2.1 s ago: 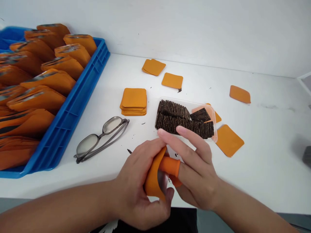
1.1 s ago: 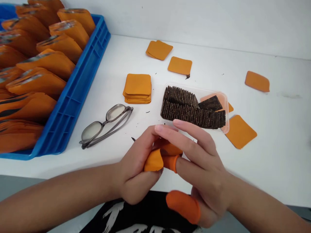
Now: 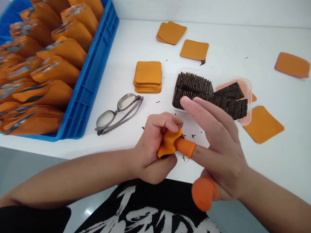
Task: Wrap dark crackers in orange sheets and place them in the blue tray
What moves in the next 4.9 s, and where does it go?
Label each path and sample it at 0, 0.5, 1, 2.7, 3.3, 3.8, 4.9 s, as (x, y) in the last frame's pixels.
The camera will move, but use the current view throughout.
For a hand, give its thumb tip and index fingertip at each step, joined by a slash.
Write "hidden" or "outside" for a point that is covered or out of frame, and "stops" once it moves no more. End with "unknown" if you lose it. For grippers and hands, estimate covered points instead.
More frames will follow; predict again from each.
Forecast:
orange foil-lined wrapper pouch: (169, 142) (171, 143) (170, 145) (180, 145) (174, 140) (171, 140) (185, 152)
left hand: (177, 157)/(177, 138) (179, 168)/(186, 142) (188, 164)/(180, 133) (177, 163)/(196, 135) (175, 156)/(186, 137) (177, 158)/(183, 135) (185, 169)/(186, 155)
right hand: (202, 192)/(175, 147) (201, 197)/(177, 156) (194, 197)/(183, 158) (188, 149)/(184, 162) (191, 142)/(191, 161) (187, 144)/(190, 162) (200, 156)/(201, 173)

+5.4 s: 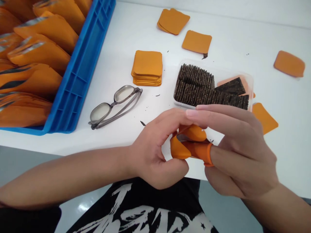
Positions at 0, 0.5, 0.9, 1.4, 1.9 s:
orange foil-lined wrapper pouch: (186, 140) (192, 147) (170, 141) (174, 143) (174, 134)
left hand: (174, 158)/(209, 138) (179, 164)/(211, 130) (177, 152)/(197, 136) (172, 155)/(190, 141) (177, 147)/(180, 135)
right hand: (206, 143)/(204, 162) (206, 145)/(213, 166) (193, 144)/(189, 155) (181, 141)/(177, 146) (229, 143)/(226, 126)

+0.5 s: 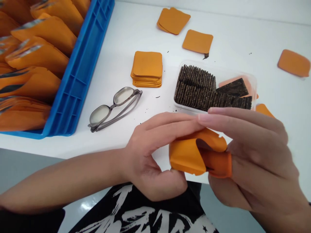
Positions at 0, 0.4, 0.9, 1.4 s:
orange foil-lined wrapper pouch: (193, 151) (171, 145) (175, 147) (174, 139)
left hand: (180, 170)/(213, 135) (178, 160)/(198, 141) (173, 160)/(191, 146) (178, 152)/(181, 140)
right hand: (207, 149)/(215, 172) (194, 148)/(190, 159) (182, 145)/(178, 150) (233, 150)/(229, 130)

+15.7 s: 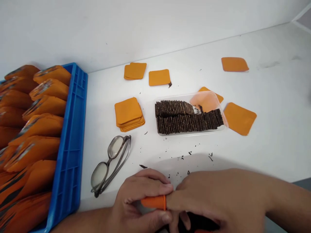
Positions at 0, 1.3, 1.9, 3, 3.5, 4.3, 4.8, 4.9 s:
left hand: (171, 224)/(174, 187) (168, 212)/(167, 183) (167, 205)/(159, 184) (165, 204)/(156, 179) (158, 190)/(154, 178) (158, 191)/(150, 178) (157, 187)/(150, 178) (157, 188)/(150, 177)
right hand: outside (190, 219)/(152, 212) (197, 209)/(158, 199) (190, 218)/(160, 188) (197, 205)/(167, 179) (191, 202)/(164, 172) (193, 201)/(166, 170) (193, 201)/(167, 170)

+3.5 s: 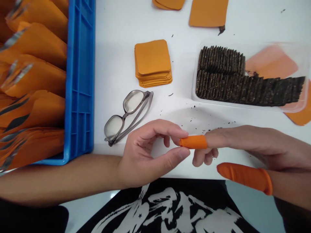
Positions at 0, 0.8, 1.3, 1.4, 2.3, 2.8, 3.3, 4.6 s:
left hand: (190, 154)/(191, 140) (191, 155)/(187, 139) (189, 151)/(188, 139) (189, 152)/(188, 138) (193, 161)/(192, 146) (186, 154)/(183, 128) (194, 162)/(178, 148) (185, 156)/(183, 150)
right hand: (228, 178)/(205, 145) (230, 175)/(205, 137) (234, 175)/(208, 136) (232, 174)/(207, 136) (220, 174)/(193, 148) (220, 173)/(190, 133) (216, 180)/(193, 151) (217, 194)/(192, 149)

